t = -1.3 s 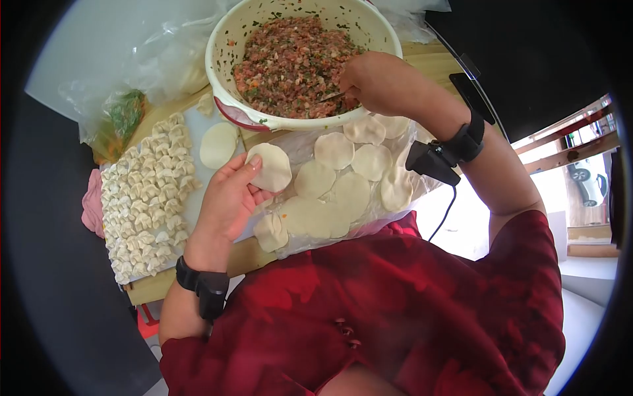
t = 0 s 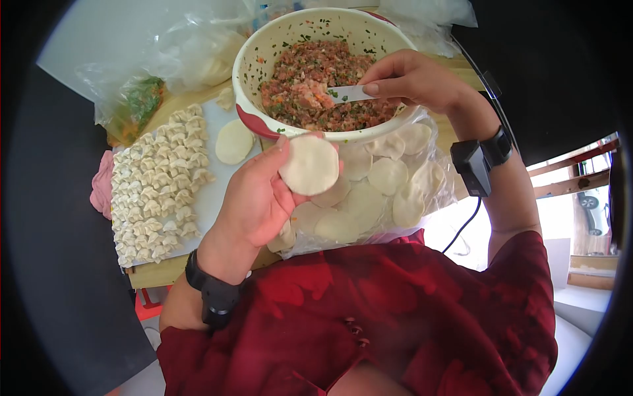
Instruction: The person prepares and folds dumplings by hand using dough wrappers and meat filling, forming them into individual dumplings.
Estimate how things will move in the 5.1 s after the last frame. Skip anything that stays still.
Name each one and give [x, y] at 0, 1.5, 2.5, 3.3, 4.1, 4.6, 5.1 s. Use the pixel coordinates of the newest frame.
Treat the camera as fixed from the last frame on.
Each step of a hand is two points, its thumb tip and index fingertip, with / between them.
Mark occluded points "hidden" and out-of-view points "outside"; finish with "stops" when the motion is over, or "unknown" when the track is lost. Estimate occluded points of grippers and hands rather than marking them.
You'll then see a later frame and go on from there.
flat metal filling spreader: [354, 93] [377, 82] [347, 61] [321, 84] [362, 67] [369, 65] [356, 87]
round dumpling wrapper: [309, 164] [310, 111] [342, 117] [324, 116] [207, 194] hidden hidden
round dumpling wrapper: hidden hidden hidden hidden [266, 197] [266, 197] [248, 179]
left hand: [283, 139]/[317, 137] [277, 96]/[298, 84] [331, 100]/[344, 89] [312, 118]/[312, 104] [198, 193]/[198, 190] [232, 201]/[230, 190] [229, 166]/[238, 167]
right hand: [368, 91]/[364, 93] [402, 92]/[388, 76] [339, 102]/[345, 99] [337, 114]/[337, 105] [364, 101]/[356, 104] [382, 88]/[375, 93] [376, 89]/[379, 90]

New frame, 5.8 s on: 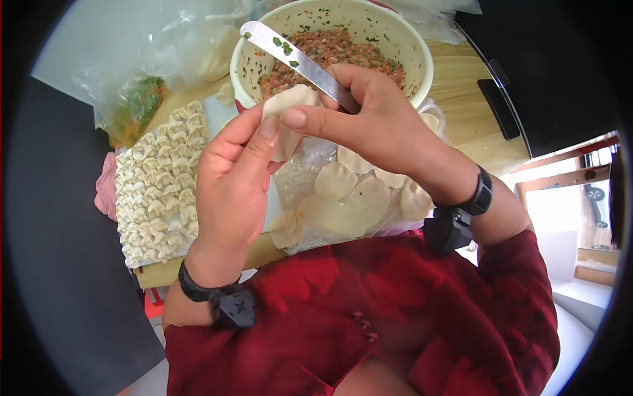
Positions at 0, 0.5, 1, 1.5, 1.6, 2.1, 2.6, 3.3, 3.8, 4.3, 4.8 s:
cream bowl of meat filling with red handles: [331, 61] [331, 61] [331, 69] [330, 63] [333, 45] [322, 19] [313, 17] [305, 15] [317, 19] [312, 22] [312, 22]
flat metal filling spreader: [302, 65] [335, 73] [411, 28] [426, 2] outside outside outside hidden hidden hidden [365, 28]
round dumpling wrapper: [288, 119] [285, 151] [261, 159] [259, 164] [258, 139] [262, 90] [257, 92] [251, 81] [245, 89] [249, 94] [271, 114]
left hand: [266, 124]/[284, 101] [259, 138]/[278, 122] [251, 136]/[265, 133] [251, 128]/[264, 124] [251, 101]/[267, 97] [260, 59]/[265, 62] [250, 64]/[260, 65] [243, 61]/[254, 60] [236, 66]/[246, 64] [240, 75]/[254, 74] [262, 97]/[269, 93]
right hand: [289, 126]/[321, 120] [358, 77]/[366, 91] [403, 45]/[421, 51] [413, 40]/[412, 32] [417, 24]/[418, 19] [398, 13]/[399, 13] [386, 5]/[392, 18] outside/[384, 15] [403, 10]/[393, 27] [421, 14]/[411, 18] [384, 31]/[381, 28]

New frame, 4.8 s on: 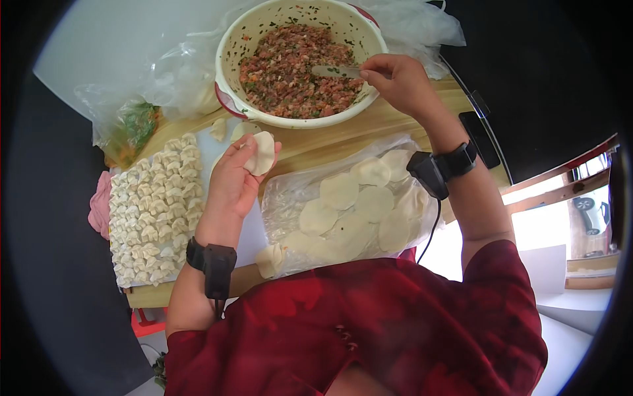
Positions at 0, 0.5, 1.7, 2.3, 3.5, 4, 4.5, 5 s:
flat metal filling spreader: [348, 72] [345, 95] [328, 122] [321, 141] [314, 106] [316, 124] [313, 109] [319, 118]
round dumpling wrapper: [259, 153] [293, 151] [295, 144] [293, 147] [290, 149] [285, 145] stops
left hand: [251, 139]/[258, 133] [281, 136]/[291, 132] [262, 127]/[288, 121] [266, 131]/[288, 125] [274, 141]/[288, 135] [264, 134]/[280, 128] [266, 140]/[278, 132] [259, 138]/[276, 130]
right hand: [366, 76]/[363, 72] [357, 89]/[356, 87] [346, 131]/[343, 125] [348, 148]/[341, 140] [325, 101]/[323, 99] [341, 126]/[334, 119] [324, 105]/[322, 102] [337, 120]/[333, 116]

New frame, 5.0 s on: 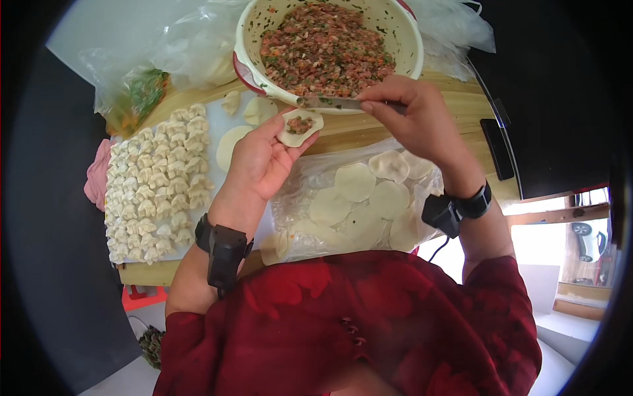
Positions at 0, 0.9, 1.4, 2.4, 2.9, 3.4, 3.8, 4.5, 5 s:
flat metal filling spreader: [350, 103] [348, 97] [335, 120] [340, 95] [348, 117] [339, 113] [330, 117] [339, 115] [356, 119]
round dumpling wrapper: [300, 127] [302, 125] [299, 131] [335, 159] [323, 141] [324, 137] [317, 141] [317, 150] [216, 212]
left hand: [278, 116]/[297, 109] [280, 114]/[299, 110] [277, 123]/[295, 117] [312, 137]/[336, 130] [297, 125]/[325, 120] [314, 133]/[324, 124] [313, 144]/[314, 128] [311, 155]/[306, 152] [212, 210]/[209, 205]
right hand: [370, 108]/[365, 102] [369, 101]/[365, 96] [370, 139]/[357, 124] [340, 137]/[337, 128] [345, 149]/[346, 139] [335, 146]/[341, 136] [330, 143]/[336, 134] [322, 151]/[326, 147] [337, 157]/[325, 149]

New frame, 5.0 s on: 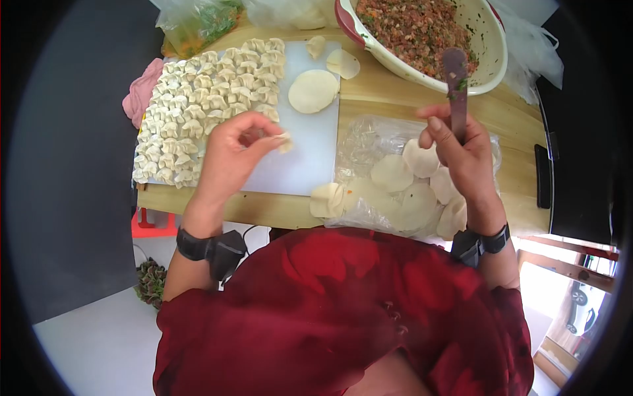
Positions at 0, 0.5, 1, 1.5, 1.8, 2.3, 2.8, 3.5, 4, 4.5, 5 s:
flat metal filling spreader: [457, 94] [452, 105] [473, 100] [437, 91] [423, 96] [462, 61] [438, 70] [440, 69] [442, 73] [434, 77] [430, 74]
round dumpling wrapper: [283, 143] [268, 144] [256, 146] stops
round dumpling wrapper: [327, 200] [327, 200] [349, 181] [405, 135] [402, 124] [394, 115] [390, 102] [388, 93] [390, 94] [386, 89] [392, 79]
left hand: [279, 140]/[277, 134] [255, 152]/[254, 135] [340, 180]/[332, 173] [399, 128]/[401, 110] [406, 132]/[403, 117] [394, 106]/[398, 101] [387, 87]/[391, 88] [383, 75]/[390, 78] [376, 75]/[387, 79] [369, 71]/[384, 74] [372, 56]/[395, 57]
right hand: [431, 123]/[420, 112] [446, 135]/[438, 128] [464, 132]/[456, 131] [428, 137]/[426, 131] [420, 128]/[424, 127] [475, 69]/[476, 72] [456, 74]/[450, 73] [455, 71]/[450, 71] [460, 84]/[455, 86] [460, 115]/[449, 89] [467, 112]/[454, 83]

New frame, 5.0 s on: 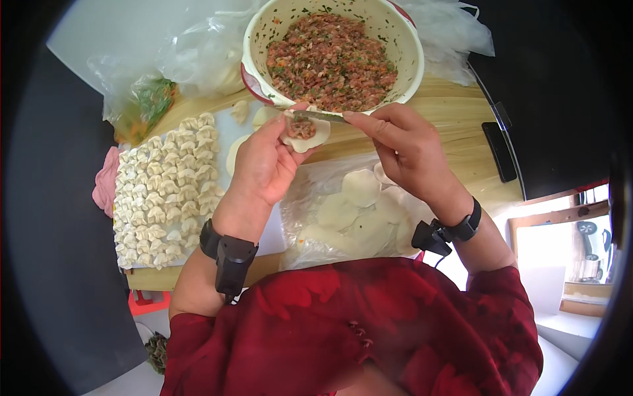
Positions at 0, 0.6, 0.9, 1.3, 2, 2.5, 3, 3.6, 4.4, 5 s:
flat metal filling spreader: [331, 117] [351, 110] [364, 102] [341, 126] [358, 70] [342, 102] [323, 127] [299, 146] [371, 125] [381, 94]
round dumpling wrapper: [306, 130] [319, 128] [320, 122] [327, 128] [333, 131] [324, 130] [324, 139] [296, 179] [209, 242] [209, 242]
left hand: [280, 116]/[303, 106] [293, 102]/[318, 94] [297, 103]/[318, 97] [305, 110]/[327, 107] [334, 130]/[342, 120] [319, 131]/[325, 115] [313, 146]/[311, 134] [279, 183]/[274, 177] [212, 233]/[210, 224] [330, 209]/[325, 199]
right hand: [380, 137]/[355, 118] [386, 122]/[371, 108] [387, 112]/[378, 103] [355, 148]/[352, 132] [352, 108]/[352, 111] [333, 138]/[341, 133] [334, 146]/[340, 139] [314, 174]/[305, 163] [381, 153]/[370, 146] [400, 98]/[394, 91]

